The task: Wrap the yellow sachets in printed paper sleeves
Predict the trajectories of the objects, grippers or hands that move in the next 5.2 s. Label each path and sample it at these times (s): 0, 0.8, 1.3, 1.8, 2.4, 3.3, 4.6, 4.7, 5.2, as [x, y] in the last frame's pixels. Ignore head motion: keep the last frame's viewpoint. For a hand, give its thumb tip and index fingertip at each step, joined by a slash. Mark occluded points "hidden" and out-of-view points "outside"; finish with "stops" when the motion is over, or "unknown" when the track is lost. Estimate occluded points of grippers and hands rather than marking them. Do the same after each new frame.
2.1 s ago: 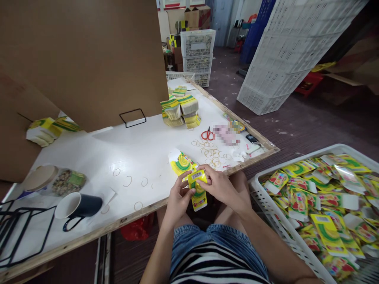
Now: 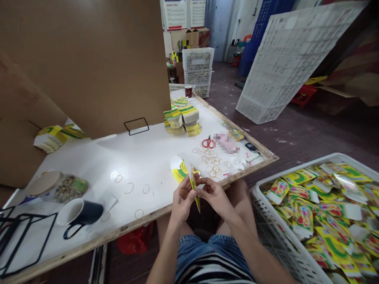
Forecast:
yellow printed paper sleeve: [194, 188] [194, 182] [201, 200] [200, 195] [204, 197] hidden hidden hidden hidden
yellow printed paper sleeve: [179, 170] [179, 170] [179, 170] [179, 170] [179, 170] [188, 172] [197, 187] [199, 194] [202, 199]
left hand: [196, 191]/[198, 176] [193, 184]/[182, 174] [201, 202]/[194, 187] [199, 196]/[194, 183] [203, 198]/[197, 182] [191, 189]/[191, 179] [196, 193]/[185, 175] [198, 197]/[190, 181] [202, 199]/[197, 185]
right hand: [195, 189]/[195, 185] [199, 187]/[203, 188] [204, 186]/[203, 191] [205, 188]/[200, 181] [207, 185]/[202, 184] [198, 172]/[197, 166] [201, 191]/[200, 174] [203, 190]/[199, 180] [207, 185]/[201, 185]

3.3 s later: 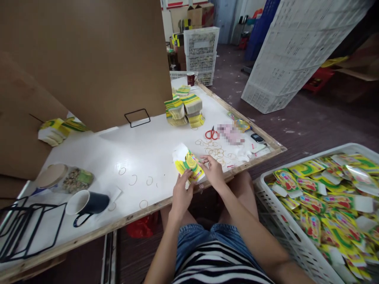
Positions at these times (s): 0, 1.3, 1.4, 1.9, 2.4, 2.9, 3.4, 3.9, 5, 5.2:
yellow printed paper sleeve: [190, 164] [199, 181] [201, 187] [204, 193] [204, 190] [205, 188] [246, 174] [335, 211] stops
yellow printed paper sleeve: hidden [188, 163] [188, 163] [188, 163] [188, 163] [188, 163] [188, 163] [189, 165] [194, 176] [195, 177]
left hand: [193, 181]/[193, 171] [198, 185]/[187, 168] [200, 190]/[192, 173] [204, 191]/[199, 177] [204, 188]/[199, 173] [206, 188]/[201, 173] [204, 182]/[199, 169] [192, 181]/[194, 173] [193, 178]/[184, 170] [195, 182]/[182, 170]
right hand: [200, 163]/[199, 158] [203, 183]/[203, 167] [205, 183]/[201, 173] [210, 178]/[204, 177] [205, 183]/[203, 174] [208, 183]/[206, 174] [246, 171]/[244, 168] [199, 165]/[199, 164] [199, 181]/[202, 182] [201, 179]/[200, 169]

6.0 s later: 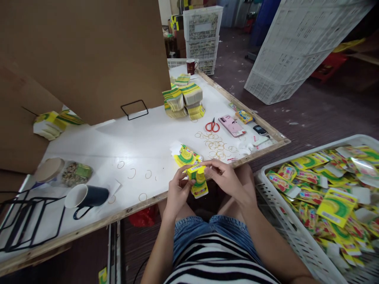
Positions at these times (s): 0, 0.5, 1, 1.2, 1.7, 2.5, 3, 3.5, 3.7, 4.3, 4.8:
yellow printed paper sleeve: [198, 181] [200, 183] [288, 156] hidden hidden hidden hidden hidden hidden hidden hidden
yellow printed paper sleeve: [185, 156] [185, 156] [185, 156] [188, 159] [192, 159] [195, 172] [208, 189] [205, 182] [206, 184] [205, 184] hidden
left hand: [196, 181]/[192, 168] [198, 182]/[193, 167] [195, 174]/[190, 161] [192, 174]/[192, 164] [185, 170]/[181, 162] [194, 176]/[178, 165] [205, 191]/[199, 174] [202, 184]/[200, 170] [203, 186]/[202, 169] [204, 184]/[199, 168] [193, 170]/[193, 163]
right hand: [204, 170]/[199, 167] [200, 173]/[197, 166] [269, 153]/[271, 146] [223, 157]/[223, 152] [203, 161]/[204, 160] [200, 177]/[202, 175] [208, 175]/[207, 179] [209, 175]/[205, 168] [208, 177]/[206, 168] [207, 175]/[203, 169] [240, 157]/[241, 151]

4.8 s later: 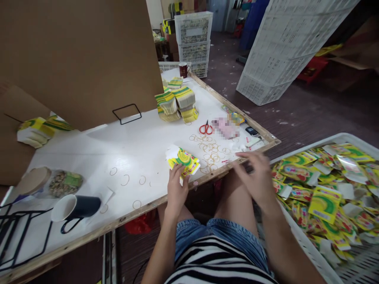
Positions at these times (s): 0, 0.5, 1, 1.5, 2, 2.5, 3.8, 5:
yellow printed paper sleeve: [184, 161] [189, 164] [189, 180] [196, 185] [201, 195] [199, 192] hidden hidden
yellow printed paper sleeve: hidden hidden hidden [179, 164] [179, 164] [179, 164] [181, 162] [188, 186]
left hand: [187, 175]/[188, 167] [181, 176]/[179, 167] [183, 178]/[186, 171] [196, 188]/[186, 168] [199, 196]/[189, 172] [198, 191]/[195, 175] [190, 178]/[186, 164] [183, 179]/[180, 171]
right hand: [233, 161]/[235, 154] [200, 164]/[201, 161] [194, 183]/[194, 180] [200, 183]/[199, 166] [204, 178]/[201, 174] [201, 183]/[197, 173] [249, 164]/[251, 156] [193, 182]/[194, 184]

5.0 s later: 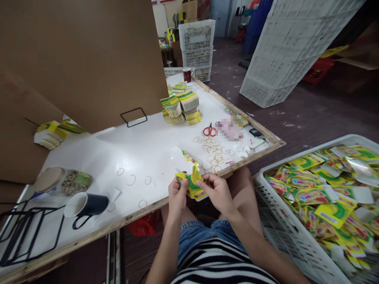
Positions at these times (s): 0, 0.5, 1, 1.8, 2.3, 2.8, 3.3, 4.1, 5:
yellow printed paper sleeve: [194, 182] [201, 195] [201, 190] [202, 191] hidden hidden hidden hidden hidden
yellow printed paper sleeve: hidden [184, 162] [184, 162] [184, 162] [186, 162] [185, 163] [185, 164] [189, 183] [201, 197]
left hand: [188, 179]/[185, 171] [198, 195]/[192, 179] [199, 190]/[195, 176] [198, 190]/[194, 175] [192, 176]/[189, 165] [189, 181]/[190, 169] [190, 181]/[191, 170] [183, 183]/[187, 178] [199, 197]/[192, 184]
right hand: [197, 181]/[199, 183] [204, 181]/[201, 181] [206, 180]/[200, 177] [203, 183]/[199, 175] [263, 166]/[267, 157] [194, 166]/[194, 164] [196, 167]/[195, 163] [195, 182]/[195, 178] [202, 179]/[201, 182]

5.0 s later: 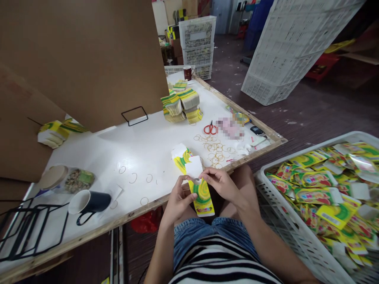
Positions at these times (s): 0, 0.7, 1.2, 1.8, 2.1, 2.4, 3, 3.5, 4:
yellow printed paper sleeve: [200, 193] [203, 188] [205, 192] [230, 176] hidden hidden hidden hidden hidden
yellow printed paper sleeve: [181, 159] [181, 159] [181, 159] [181, 159] [188, 160] [190, 160] [195, 175] [198, 188] [193, 188]
left hand: [199, 194]/[192, 181] [202, 188]/[198, 173] [203, 190]/[198, 175] [204, 183]/[197, 169] [193, 177]/[192, 164] [191, 178]/[189, 166] [189, 182]/[193, 176] [188, 184]/[196, 178] [190, 184]/[197, 177]
right hand: [202, 176]/[201, 180] [204, 183]/[201, 171] [208, 176]/[205, 175] [239, 167]/[237, 168] [226, 158]/[227, 154] [200, 161]/[200, 161] [197, 179]/[198, 173] [200, 180]/[196, 169] [200, 177]/[195, 178]

